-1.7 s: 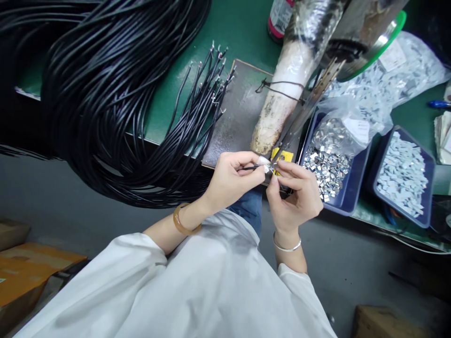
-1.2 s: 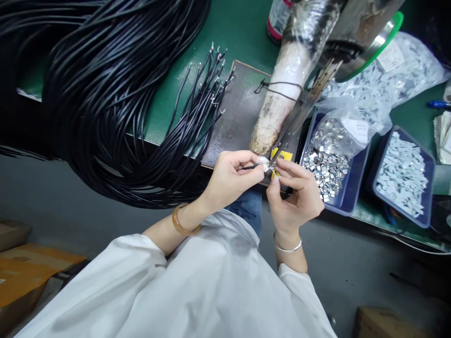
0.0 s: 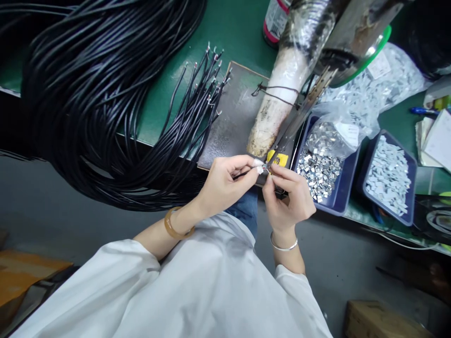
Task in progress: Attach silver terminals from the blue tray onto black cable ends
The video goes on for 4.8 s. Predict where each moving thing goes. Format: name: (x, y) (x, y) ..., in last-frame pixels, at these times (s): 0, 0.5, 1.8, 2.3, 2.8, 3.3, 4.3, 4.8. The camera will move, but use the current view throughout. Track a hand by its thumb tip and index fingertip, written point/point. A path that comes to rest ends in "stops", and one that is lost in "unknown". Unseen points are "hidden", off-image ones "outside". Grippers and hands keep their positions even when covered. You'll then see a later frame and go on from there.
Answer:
black cable: (241, 175) (240, 174) (239, 181) (238, 179) (241, 176) (237, 184) (242, 174) (242, 176)
left hand: (261, 170)/(262, 176) (259, 171)/(263, 175) (259, 176)/(264, 177) (260, 175)/(267, 172) (263, 176)/(260, 185) (256, 184)/(264, 182) (261, 175)/(265, 172) (262, 176)/(264, 175)
right hand: (267, 178)/(269, 179) (265, 179)/(266, 184) (268, 180)/(270, 180) (267, 176)/(269, 176) (277, 186)/(281, 182) (262, 183)/(262, 184) (269, 179)/(271, 180) (266, 181)/(270, 184)

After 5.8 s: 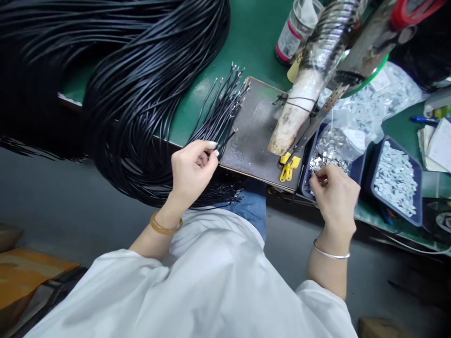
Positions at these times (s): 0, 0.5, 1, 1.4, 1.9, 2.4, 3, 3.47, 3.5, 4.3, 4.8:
black cable: (211, 152) (272, 191) (264, 181) (264, 182) (262, 181) (260, 179) (261, 175) (263, 170) stops
silver terminal: hidden (318, 171) (290, 177) (287, 177) (285, 178) (294, 169) (286, 173) (285, 168) stops
left hand: (215, 150)/(217, 146) (294, 198)/(291, 199) (289, 184)/(281, 190) (287, 187)/(285, 185) (282, 182)/(283, 185) (283, 181)/(283, 181) (286, 177)/(284, 178) (284, 171)/(281, 173) stops
right hand: (314, 175)/(316, 180) (318, 175)/(320, 179) (291, 181)/(291, 181) (287, 182)/(287, 181) (286, 182)/(285, 180) (300, 181)/(296, 179) (289, 182)/(290, 183) (286, 182)/(286, 186) (286, 181)/(286, 186) (287, 177)/(289, 178) (287, 178)/(290, 181)

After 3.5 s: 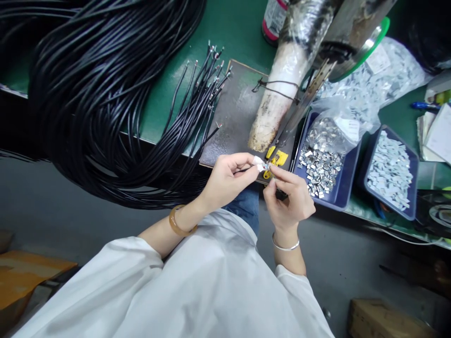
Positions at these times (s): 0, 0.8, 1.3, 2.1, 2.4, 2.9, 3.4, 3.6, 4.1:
black cable: (243, 169) (244, 167) (244, 169) (241, 179) (242, 172) (241, 170) (243, 174) (244, 171) (243, 169)
silver terminal: (267, 166) (268, 164) (269, 166) (269, 179) (269, 168) stops
left hand: (265, 170)/(263, 172) (263, 168)/(264, 171) (264, 170)/(265, 172) (264, 184)/(269, 187) (261, 174)/(267, 177) (261, 171)/(269, 171) (269, 179)/(270, 174) (270, 177)/(268, 173) (270, 175)/(265, 174)
right hand: (270, 180)/(269, 186) (271, 176)/(272, 178) (270, 177)/(273, 181) (274, 176)/(275, 177) (269, 177)/(271, 179) (267, 176)/(269, 178) stops

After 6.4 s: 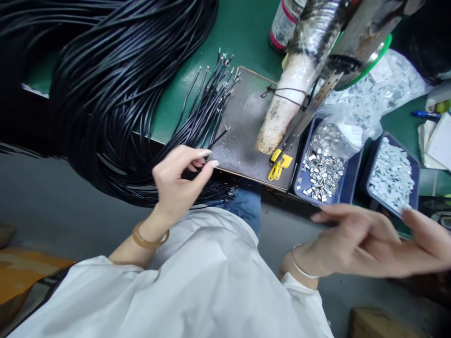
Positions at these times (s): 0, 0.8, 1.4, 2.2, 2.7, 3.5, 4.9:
black cable: hidden (167, 138) (253, 194) (254, 180) (250, 182) (250, 182) (257, 187)
silver terminal: hidden hidden (325, 170) (278, 177) (274, 178) (274, 181) (277, 187)
left hand: (217, 169)/(219, 158) (169, 133)/(166, 119) (274, 208)/(277, 211) (272, 181)/(274, 184) (272, 182)/(271, 190) (273, 184)/(266, 195) (271, 190)/(272, 192)

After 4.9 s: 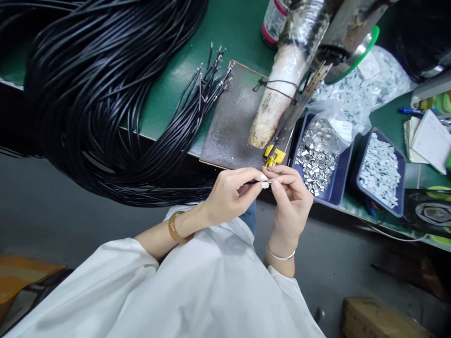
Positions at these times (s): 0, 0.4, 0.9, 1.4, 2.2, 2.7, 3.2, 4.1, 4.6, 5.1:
black cable: (250, 182) (242, 170) (244, 167) (245, 161) (245, 161) (247, 158) (247, 163) stops
silver terminal: (271, 181) (271, 171) (268, 167) (268, 160) stops
left hand: (264, 184)/(265, 187) (266, 174)/(261, 177) (271, 169)/(265, 176) (264, 164)/(263, 169) stops
right hand: (273, 181)/(270, 182) (283, 185)/(283, 180) (270, 179)/(273, 180) (268, 174)/(270, 178) (270, 173)/(272, 176) (269, 170)/(271, 170) stops

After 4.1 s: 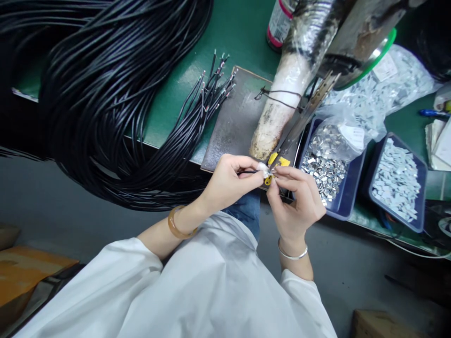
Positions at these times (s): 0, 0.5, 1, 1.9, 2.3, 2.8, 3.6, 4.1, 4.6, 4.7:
black cable: (248, 172) (247, 170) (247, 172) (248, 172) (246, 178) (240, 187) (246, 173) (244, 180) (247, 193) (242, 187)
silver terminal: (271, 172) (270, 172) (271, 172) (272, 173) (271, 177) (269, 185) (270, 171) (272, 178) stops
left hand: (267, 173)/(265, 181) (265, 175)/(266, 179) (264, 174)/(264, 182) (266, 174)/(264, 181) (267, 182)/(267, 185) (262, 190)/(263, 194) (266, 174)/(267, 180) (266, 181)/(269, 184) (261, 191)/(272, 186) (262, 185)/(268, 184)
right hand: (272, 182)/(273, 182) (271, 182)/(273, 183) (272, 181)/(272, 182) (272, 182)/(274, 184) (273, 183)/(274, 183) (270, 194)/(271, 197) (270, 178)/(269, 177) (277, 187)/(281, 186) (272, 186)/(271, 189) (294, 189)/(298, 182)

